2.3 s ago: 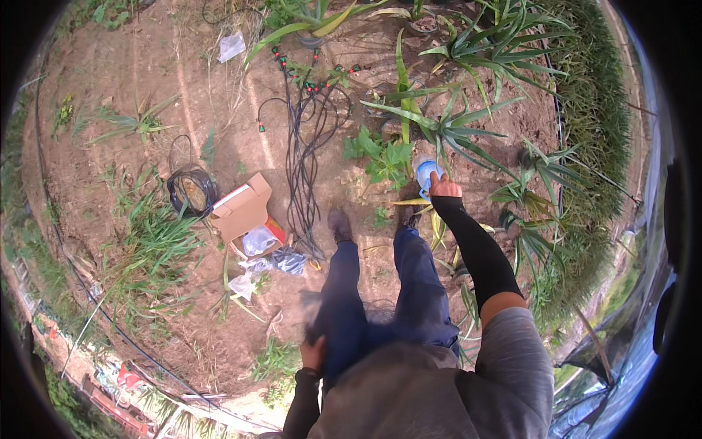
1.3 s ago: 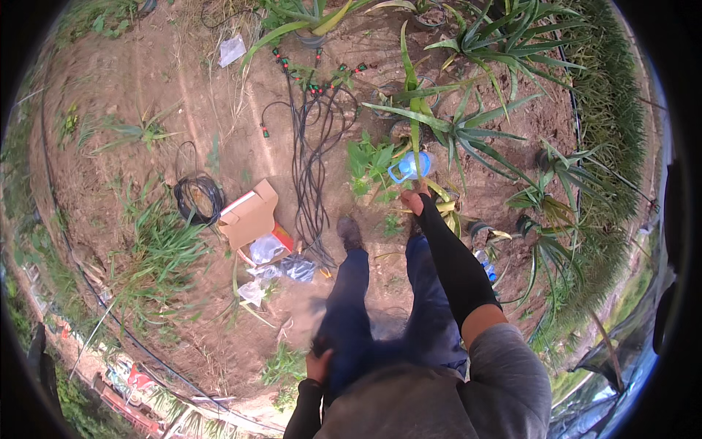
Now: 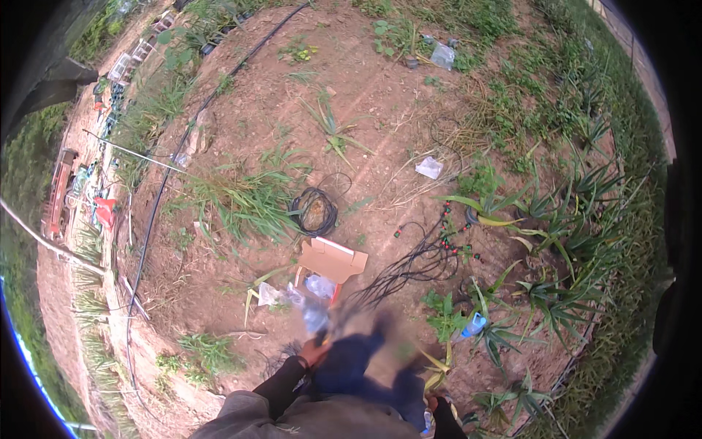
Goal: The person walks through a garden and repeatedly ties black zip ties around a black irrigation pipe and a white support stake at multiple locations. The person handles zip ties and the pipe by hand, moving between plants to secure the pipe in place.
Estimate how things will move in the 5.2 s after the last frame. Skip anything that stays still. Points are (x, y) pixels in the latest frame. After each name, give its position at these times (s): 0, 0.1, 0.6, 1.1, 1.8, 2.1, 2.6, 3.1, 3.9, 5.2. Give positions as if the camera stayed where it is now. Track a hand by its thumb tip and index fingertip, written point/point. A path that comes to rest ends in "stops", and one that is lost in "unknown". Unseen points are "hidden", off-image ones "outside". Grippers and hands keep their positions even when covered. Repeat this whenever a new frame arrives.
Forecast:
bundle of black zip ties: (321, 336) (321, 327) (309, 259) (307, 132) (351, 51) (364, 31) (372, 6) outside outside outside
left hand: (332, 344)/(327, 352) (329, 332)/(326, 339) (307, 252)/(317, 244) (310, 126)/(322, 122) (352, 52)/(354, 51) (365, 32)/(366, 34) (374, 7)/(375, 9) outside outside outside
right hand: (428, 382)/(432, 376) (424, 374)/(428, 368) (393, 301)/(399, 289) (335, 131)/(336, 135) (355, 38)/(356, 41) (369, 21)/(370, 24) outside outside outside outside

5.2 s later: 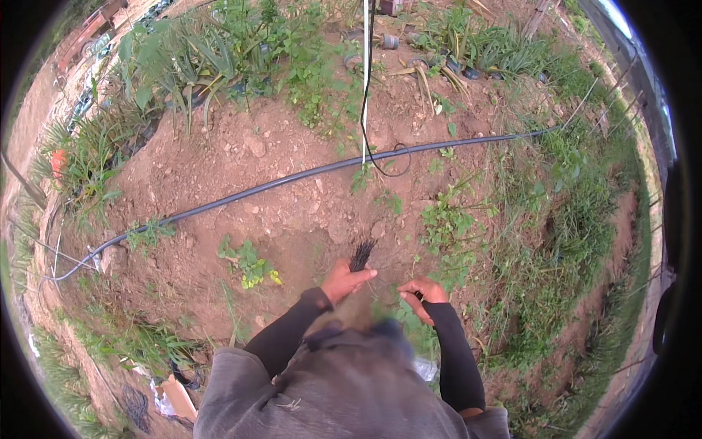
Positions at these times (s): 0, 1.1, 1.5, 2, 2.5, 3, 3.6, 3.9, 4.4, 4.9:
bundle of black zip ties: (360, 259) (339, 339) (331, 367) (283, 187) (335, 36) (342, 28) (335, 8) outside outside (350, 27)
single black zip tie: (410, 292) hidden hidden (452, 210) (419, 40) (374, 13) (372, 10) (365, 11) (367, 11) (375, 14)
left hand: (375, 272)/(368, 273) (335, 361)/(330, 368) (346, 364)/(343, 370) (300, 172)/(302, 169) (357, 22)/(355, 24) (358, 9)/(361, 7) (361, 8)/(354, 6) (351, 14)/(342, 15) (358, 13)/(349, 16) (368, 11)/(368, 15)
right hand: (405, 295)/(404, 289) (420, 331)/(421, 329) (420, 330)/(421, 329) (457, 219)/(456, 213) (433, 56)/(428, 47) (390, 15)/(383, 11) (387, 12)/(383, 10) (382, 10)/(381, 8) (381, 9)/(385, 10) (385, 13)/(379, 14)

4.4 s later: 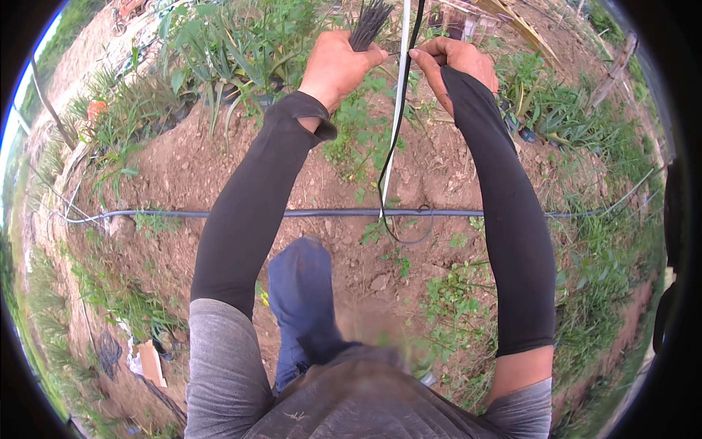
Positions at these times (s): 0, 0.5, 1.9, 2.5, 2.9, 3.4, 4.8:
bundle of black zip ties: (367, 30) (366, 77) (354, 35) (348, 53) (365, 27) (339, 26) (360, 51)
left hand: (384, 55)/(372, 56) (397, 56)/(396, 60) (387, 54)/(384, 48) (382, 43)/(376, 36) (387, 35)/(384, 28) (377, 28)/(368, 23) (393, 46)/(391, 39)
right hand: (417, 54)/(426, 54) (420, 62)/(415, 59) (417, 61)/(410, 58) (421, 59)/(415, 58) (409, 65)/(408, 67) (394, 68)/(400, 66) (426, 46)/(416, 47)

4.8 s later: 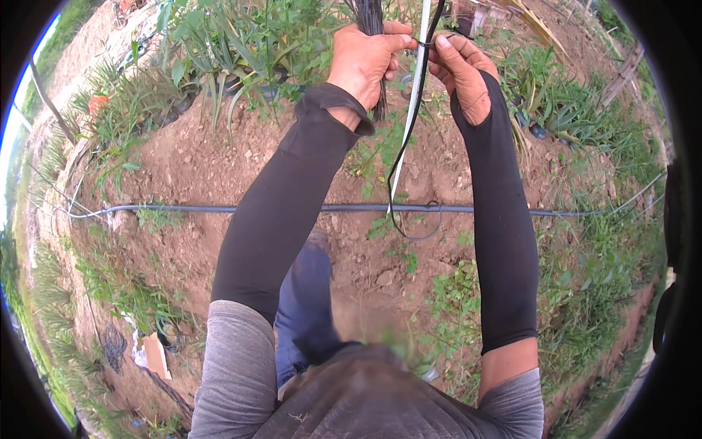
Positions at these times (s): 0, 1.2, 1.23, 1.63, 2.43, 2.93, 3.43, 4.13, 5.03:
bundle of black zip ties: (373, 44) (390, 47) (387, 46) (385, 49) stops
left hand: (410, 39)/(406, 31) (431, 44)/(421, 45) (429, 44)/(419, 44) (423, 47)/(415, 45) (414, 45)/(407, 45) (413, 45)/(405, 45) (413, 46)/(407, 47) stops
right hand: (446, 41)/(434, 41) (435, 35)/(429, 41) (437, 36)/(431, 38) (438, 47)/(433, 34) (434, 34)/(427, 40) (432, 49)/(429, 37) (432, 47)/(430, 38) (426, 33)/(435, 47) (433, 48)/(429, 43)

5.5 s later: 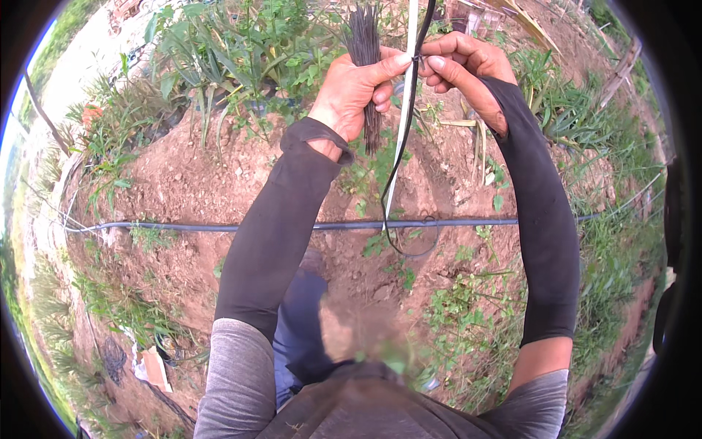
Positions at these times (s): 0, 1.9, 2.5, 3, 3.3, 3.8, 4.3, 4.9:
bundle of black zip ties: (367, 70) (224, 340) (231, 408) (261, 399) (251, 407) (271, 411) (273, 417) (261, 410)
left hand: (406, 59)/(401, 61) (208, 319)/(218, 318) (213, 389)/(220, 390) (262, 384)/(267, 385) (254, 393)/(259, 395) (277, 419)/(274, 420) (280, 424)/(273, 426) (269, 404)/(270, 407)
right hand: (433, 61)/(425, 52) (397, 400)/(393, 404) (408, 398)/(405, 398) (392, 433)/(390, 433) (358, 433)/(359, 431) (285, 416)/(285, 412) (282, 418)/(284, 418) (275, 428)/(279, 428)

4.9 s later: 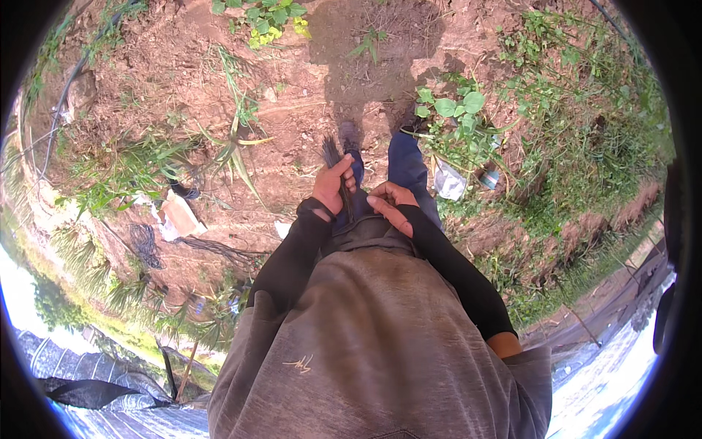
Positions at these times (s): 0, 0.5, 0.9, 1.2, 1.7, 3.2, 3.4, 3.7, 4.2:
bundle of black zip ties: (338, 176) (333, 186) (341, 190) (359, 196) (432, 196) (527, 194) (571, 215) (582, 202) (622, 175)
single black zip tie: hidden hidden hidden hidden hidden (549, 258) (568, 267) (587, 251) (612, 231)
left hand: (351, 158)/(351, 164) (335, 163)/(339, 166) (342, 162)/(346, 165) (365, 170)/(366, 173) (441, 179)/(437, 188) (532, 182)/(531, 192) (575, 206)/(573, 212) (587, 194)/(585, 194) (626, 170)/(624, 171)
right hand: (371, 199)/(374, 198) (358, 216)/(360, 208) (370, 221)/(368, 209) (399, 232)/(392, 224) (458, 251)/(451, 239) (549, 262)/(548, 258) (567, 271)/(567, 267) (586, 257)/(586, 253) (612, 233)/(611, 233)

